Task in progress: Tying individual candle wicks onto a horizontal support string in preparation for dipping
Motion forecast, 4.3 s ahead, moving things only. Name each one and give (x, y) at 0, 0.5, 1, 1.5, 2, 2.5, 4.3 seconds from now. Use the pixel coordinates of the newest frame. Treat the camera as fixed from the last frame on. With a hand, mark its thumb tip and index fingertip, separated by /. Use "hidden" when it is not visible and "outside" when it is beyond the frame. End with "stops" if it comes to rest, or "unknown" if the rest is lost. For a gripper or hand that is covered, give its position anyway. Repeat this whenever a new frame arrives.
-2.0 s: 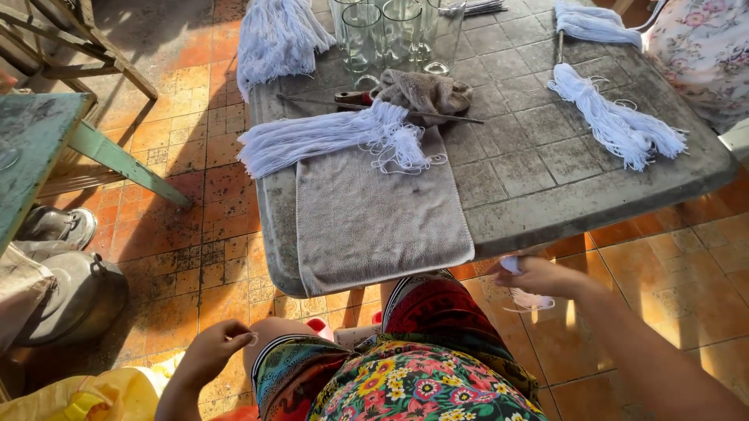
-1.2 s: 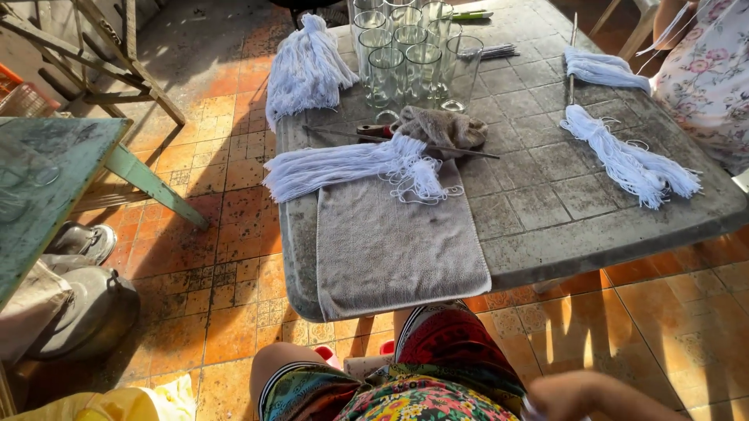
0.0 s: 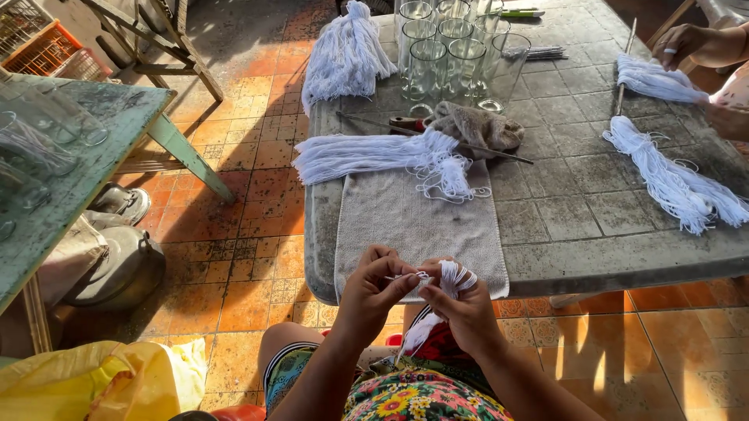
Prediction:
bunch of white wicks tied on a string: (451, 284) (435, 284) (456, 277) (459, 282) (452, 285) (423, 313) (554, 233)
left hand: (414, 277)/(416, 278) (412, 276)/(412, 283) (413, 285)/(411, 281) (413, 284)/(412, 286) (416, 290)/(418, 278) (417, 287)/(420, 282) outside
right hand: (424, 287)/(423, 275) (432, 280)/(427, 277) (429, 283)/(428, 288) (428, 283)/(422, 281) (456, 275)/(447, 277) (421, 345)/(407, 318) (459, 198)/(467, 167)

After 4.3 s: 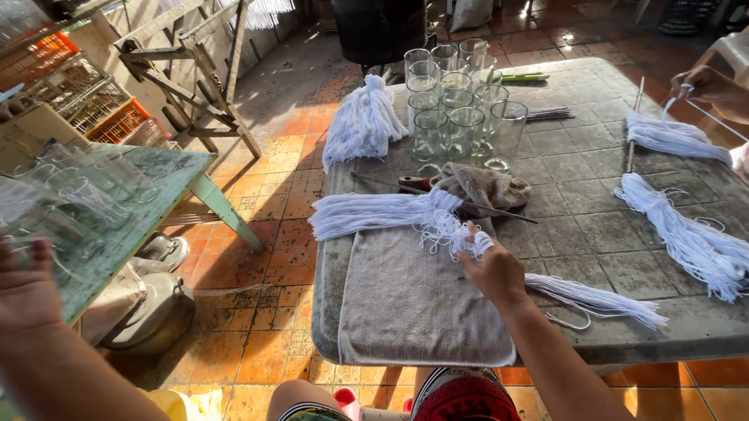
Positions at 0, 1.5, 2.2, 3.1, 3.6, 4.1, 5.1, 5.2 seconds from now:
bunch of white wicks tied on a string: (562, 292) (528, 309) (532, 309) (533, 306) (542, 296) (469, 288) (465, 284) (460, 289)
single white wick: hidden (444, 292) (456, 302) (435, 288) (451, 273) (420, 284) stops
left hand: outside (407, 309)/(400, 310) (417, 300)/(413, 298) (370, 285)/(368, 284) (349, 270)/(343, 268) (423, 289)/(423, 287) (408, 288)/(408, 286) (411, 289)/(410, 286)
right hand: (462, 254)/(469, 223) (557, 282)/(547, 288) (577, 284)/(568, 286) (579, 281)/(574, 283) (541, 272)/(548, 277) (425, 284)/(424, 282) (422, 285)/(424, 284) (421, 289)/(421, 287)

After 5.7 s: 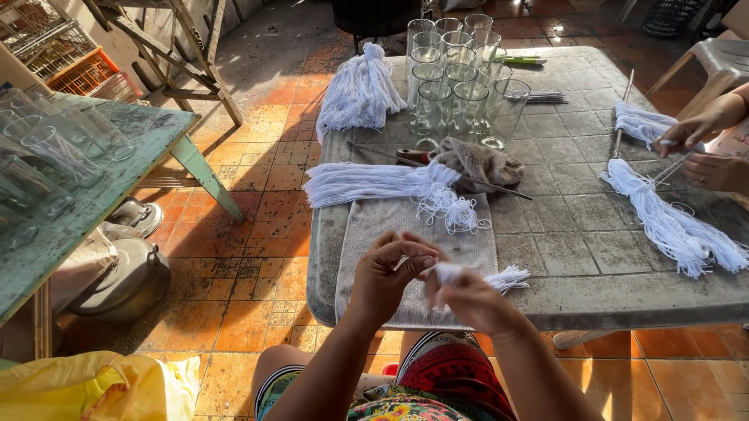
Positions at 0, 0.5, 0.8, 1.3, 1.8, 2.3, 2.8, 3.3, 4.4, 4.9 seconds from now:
bunch of white wicks tied on a string: (456, 275) (594, 254) (526, 257) (529, 254) (533, 254) (502, 272) (497, 271) (505, 281) (524, 290) (525, 288)
single white wick: (431, 268) (524, 240) hidden hidden hidden hidden hidden hidden hidden hidden
single white wick: hidden hidden hidden hidden hidden (392, 272) (417, 249) (457, 238) (445, 263) (442, 261)
left hand: (433, 259)/(433, 254) (410, 247)/(410, 244) (406, 200)/(402, 204) (326, 156)/(328, 160) (285, 182)/(287, 184) (443, 240)/(443, 237) (389, 206)/(391, 210) (342, 224)/(354, 226) (348, 244)/(347, 242) (364, 245)/(360, 249)
right hand: (456, 273)/(449, 284) (674, 183)/(745, 178) (442, 219)/(443, 196) (431, 236)/(446, 225) (462, 204)/(474, 201) (439, 271)/(430, 249) (429, 281)/(426, 271) (490, 244)/(491, 243) (566, 243)/(563, 242) (572, 246)/(571, 246)

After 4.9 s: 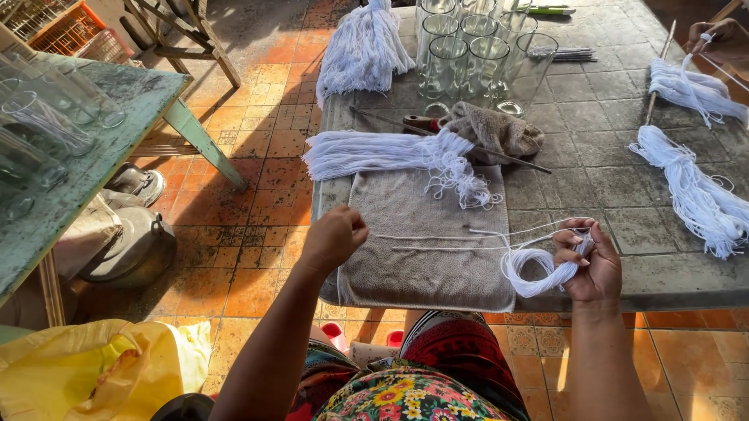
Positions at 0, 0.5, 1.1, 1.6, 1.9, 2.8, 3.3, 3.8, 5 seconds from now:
bunch of white wicks tied on a string: (538, 269) (537, 273) (538, 271) (506, 249) (517, 269) (506, 247) (479, 266) (657, 257) (530, 260)
single white wick: (451, 240) (461, 232) (437, 242) (452, 241) (370, 244) (452, 235) (459, 247) (616, 250) hidden
left hand: (366, 222)/(362, 226) (398, 247)/(392, 249) (353, 228)/(350, 225) (454, 245)/(454, 243) (463, 259)/(464, 256) (452, 242)/(450, 240) (458, 244)/(462, 241) (426, 203)/(427, 199) (417, 214)/(422, 215)
right hand: (594, 226)/(593, 225) (593, 228)/(591, 226) (543, 239)/(551, 238) (462, 242)/(459, 239) (458, 247)/(445, 252) (461, 239)/(460, 240) (454, 281)/(454, 283) outside (434, 231)/(434, 192)

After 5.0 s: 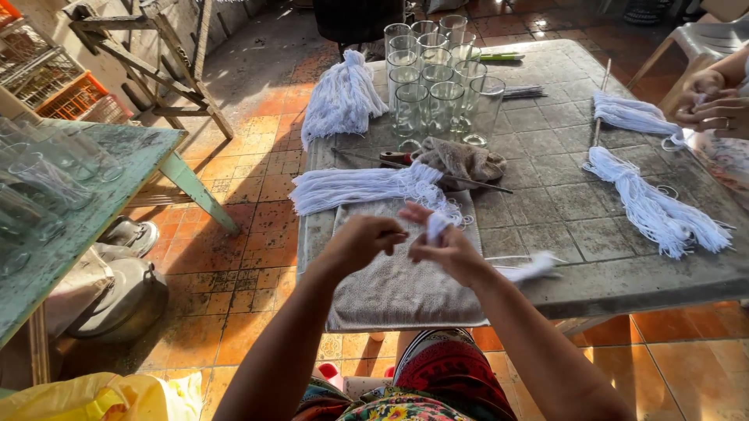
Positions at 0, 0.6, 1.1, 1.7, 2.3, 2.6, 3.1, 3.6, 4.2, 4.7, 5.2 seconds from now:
bunch of white wicks tied on a string: (503, 269) (494, 268) (502, 266) (502, 268) (503, 265) (503, 261) (502, 263) (499, 264) (508, 262) (479, 262) (475, 277)
single white wick: hidden (427, 234) (445, 250) (441, 255) (451, 250) (452, 245) (449, 247) (447, 247) (415, 239) (428, 256) (351, 266)
left hand: (395, 234)/(400, 235) (345, 244)/(346, 245) (358, 306)/(367, 306) (373, 318)/(357, 318) (366, 258)/(362, 260) (372, 262)/(374, 263) (373, 260)/(372, 261) (378, 246)/(376, 247) (308, 252)/(307, 252) (429, 258)/(431, 253) (432, 281)/(434, 280)
right hand: (414, 249)/(411, 215) (495, 223)/(493, 226) (534, 214)/(531, 217) (536, 215)/(534, 217) (534, 215)/(532, 216) (533, 214)/(532, 215) (533, 214)/(530, 215) (535, 214)/(535, 210) (513, 231)/(529, 206) (437, 258)/(442, 227) (431, 270)/(423, 276)

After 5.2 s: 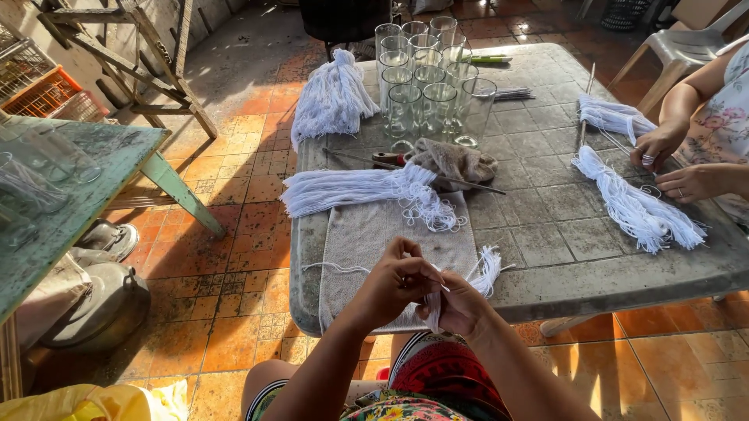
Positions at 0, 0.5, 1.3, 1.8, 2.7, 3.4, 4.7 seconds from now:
bunch of white wicks tied on a string: (474, 278) (465, 268) (459, 273) (563, 254) (502, 247) (508, 248) (500, 271)
single white wick: (351, 269) (424, 258) (437, 260) (494, 236) hidden hidden hidden
single white wick: hidden hidden hidden hidden hidden (245, 282) (431, 261)
left hand: (434, 283)/(437, 282) (418, 261)/(419, 258) (427, 261)/(426, 258) (405, 249)/(406, 248) (300, 183)/(301, 184) (336, 197)/(337, 200) (407, 257)/(403, 256)
right hand: (431, 272)/(422, 278) (430, 263)/(427, 263) (460, 248)/(459, 264) (618, 205)/(627, 187) (408, 242)/(426, 202) (434, 215)/(432, 210) (499, 239)/(497, 242)

